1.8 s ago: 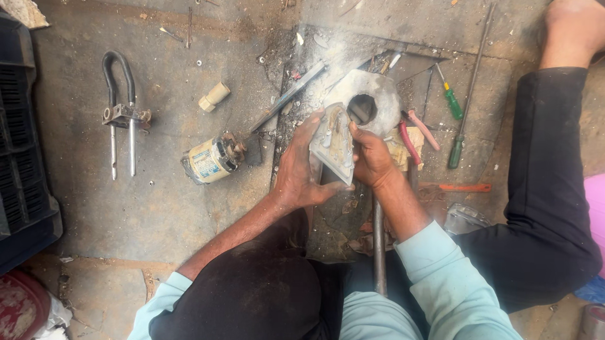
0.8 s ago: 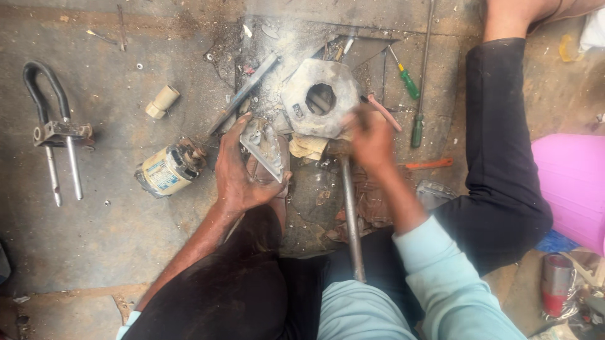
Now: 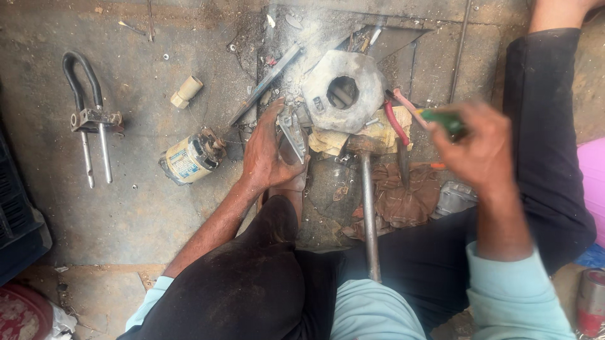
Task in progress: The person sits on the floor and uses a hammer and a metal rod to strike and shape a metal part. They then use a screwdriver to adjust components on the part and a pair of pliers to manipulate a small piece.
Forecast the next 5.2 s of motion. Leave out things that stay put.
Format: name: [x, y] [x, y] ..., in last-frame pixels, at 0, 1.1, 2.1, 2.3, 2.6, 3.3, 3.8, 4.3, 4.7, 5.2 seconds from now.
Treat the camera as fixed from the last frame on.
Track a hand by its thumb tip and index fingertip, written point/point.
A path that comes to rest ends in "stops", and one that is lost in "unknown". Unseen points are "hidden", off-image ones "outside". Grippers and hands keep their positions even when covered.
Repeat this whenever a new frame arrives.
small green screwdriver with yellow collar: [437, 118] [294, 127] [302, 120] [299, 123] [299, 126] [293, 125] [293, 120] [292, 116] [316, 150] [306, 152]
right hand: [434, 123]/[438, 115] [315, 125]/[304, 119] [321, 119]/[309, 110] [324, 122]/[309, 114] [326, 127]/[311, 114] [322, 126]/[311, 119] [326, 127]/[309, 119] [310, 114]/[303, 111] [345, 152]/[333, 137] [339, 155]/[323, 143]

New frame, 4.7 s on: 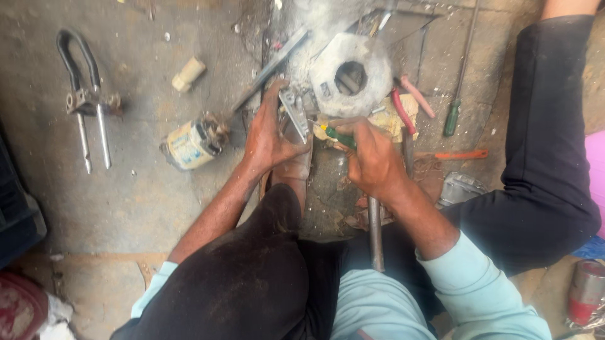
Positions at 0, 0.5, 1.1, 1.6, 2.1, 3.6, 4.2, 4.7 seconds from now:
small green screwdriver with yellow collar: [336, 135] [324, 140] [320, 142] [317, 145] [311, 146] [325, 140] [315, 138] [352, 149]
right hand: [352, 142]/[342, 126] [346, 146]/[330, 133] [331, 151]/[314, 143] [317, 146]/[312, 139] [311, 145]/[311, 137] [329, 139]/[321, 132] [331, 149]/[314, 141] [348, 151]/[351, 138]

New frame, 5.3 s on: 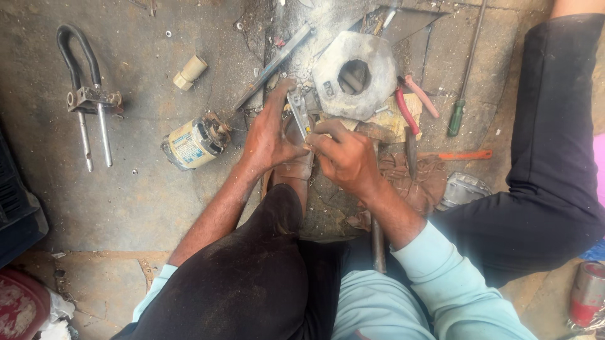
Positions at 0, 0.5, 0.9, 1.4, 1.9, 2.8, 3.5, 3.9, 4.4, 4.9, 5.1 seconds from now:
metal clothes-iron soleplate: [300, 112] [300, 109] [299, 108] [297, 104] [298, 108] [294, 117] [295, 118] [296, 118] [299, 118] [295, 119] [283, 113]
small green screwdriver with yellow collar: [310, 137] [315, 129] [312, 131] [317, 131] [323, 131] [335, 120] [311, 106] [305, 105] [310, 109] [368, 120] [377, 143]
left hand: [313, 149]/[290, 81] [315, 145]/[288, 83] [313, 142]/[289, 78] [310, 145]/[288, 84] [315, 139]/[282, 76] [310, 141]/[276, 84] [308, 144]/[281, 85] [309, 145]/[282, 85] [309, 145]/[286, 86] [311, 144]/[281, 84] [302, 143]/[265, 78]
right hand: [317, 144]/[313, 138] [325, 144]/[321, 139] [321, 136]/[318, 133] [326, 148]/[324, 140] [336, 145]/[333, 135] [342, 120]/[338, 117] [318, 109]/[315, 105] [316, 100]/[308, 107] [316, 104]/[310, 101] [376, 96]/[372, 102] [376, 115]/[371, 118]

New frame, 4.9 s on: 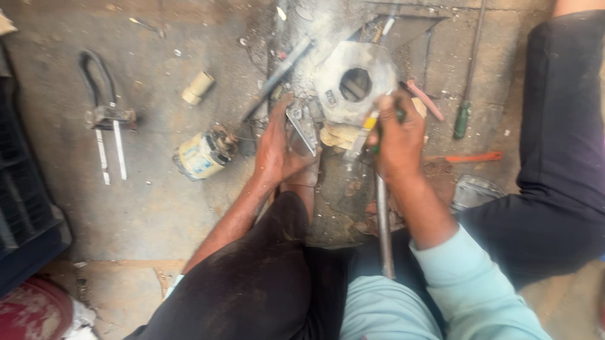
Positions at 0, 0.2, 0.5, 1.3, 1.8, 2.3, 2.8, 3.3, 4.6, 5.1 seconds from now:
metal clothes-iron soleplate: [302, 127] [290, 121] [297, 123] [390, 21] [390, 16] [394, 11] [379, 17] [407, 14] [374, 54] [335, 116]
small green screwdriver with yellow collar: [373, 125] [385, 147] [373, 150] [429, 59] [423, 56] [425, 60] [411, 56] [431, 58] [435, 60] [377, 83]
left hand: [320, 151]/[288, 94] [309, 150]/[271, 89] [309, 158]/[280, 87] [337, 174]/[338, 147] [338, 167]/[338, 147] [334, 162]/[333, 145] [334, 160]/[331, 143] [332, 159]/[329, 143] [315, 135]/[309, 118] [312, 108]/[323, 113]
right hand: [381, 100]/[378, 106] [383, 120]/[379, 122] [365, 120]/[358, 126] [402, 39]/[416, 57] [401, 33]/[410, 47] [400, 35]/[411, 47] [395, 37]/[404, 48] [410, 40]/[419, 57] [401, 53]/[415, 68] [353, 83]/[358, 92]

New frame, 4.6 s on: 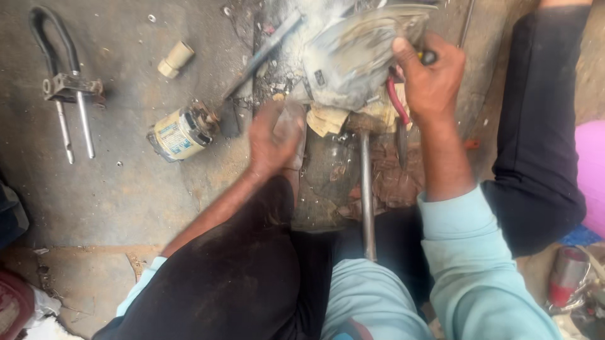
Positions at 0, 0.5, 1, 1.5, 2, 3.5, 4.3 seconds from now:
metal clothes-iron soleplate: [369, 45] [325, 106] [317, 98] [336, 82] stops
small green screwdriver with yellow collar: [424, 57] [366, 74] [380, 98] [391, 116] [347, 122] [325, 121] [466, 99]
left hand: [303, 125]/[297, 107] [301, 97]/[312, 103] [294, 101]/[305, 103] [318, 104]/[314, 87] [347, 141]/[344, 121] [323, 121]/[319, 115] [322, 119]/[304, 105]
right hand: [393, 47]/[405, 63] [343, 75]/[346, 84] [377, 91]/[376, 71] [388, 108]/[387, 88] [355, 117]/[353, 109] [343, 133]/[347, 128] [456, 104]/[478, 95]

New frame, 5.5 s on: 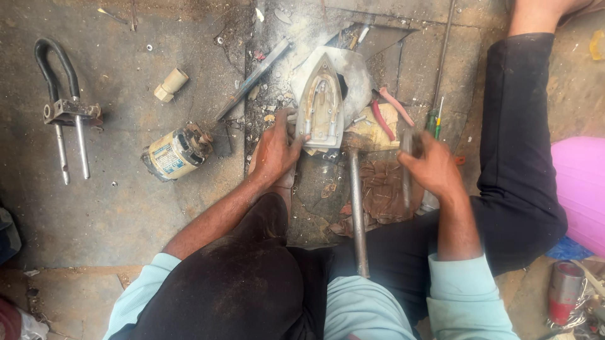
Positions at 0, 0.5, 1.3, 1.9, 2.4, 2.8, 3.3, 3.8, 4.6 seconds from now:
metal clothes-iron soleplate: [321, 106] [300, 118] [305, 122] [313, 117] [315, 118] [317, 135] stops
steel chisel rod: [406, 168] [377, 135] [368, 126] [329, 99] [326, 101] [325, 107] [329, 100] [323, 114] [336, 108]
hammer with steel handle: [356, 198] [356, 198] [356, 198] [356, 198] [356, 198] [356, 198] [359, 199] [383, 230] [531, 331]
left hand: [305, 136]/[292, 111] [288, 145]/[277, 121] [293, 153]/[277, 120] [300, 151]/[286, 117] [303, 149]/[289, 122] [332, 119]/[319, 67] [332, 112]/[333, 95] [341, 106]/[325, 113] [339, 112]/[337, 114]
right hand: [401, 153]/[414, 136] [367, 142]/[375, 115] [353, 141]/[363, 115] [331, 101]/[334, 87] [325, 101]/[327, 84] [324, 107]/[317, 88] [352, 179]/[351, 185] [367, 227]/[374, 223] [461, 285]/[444, 259]

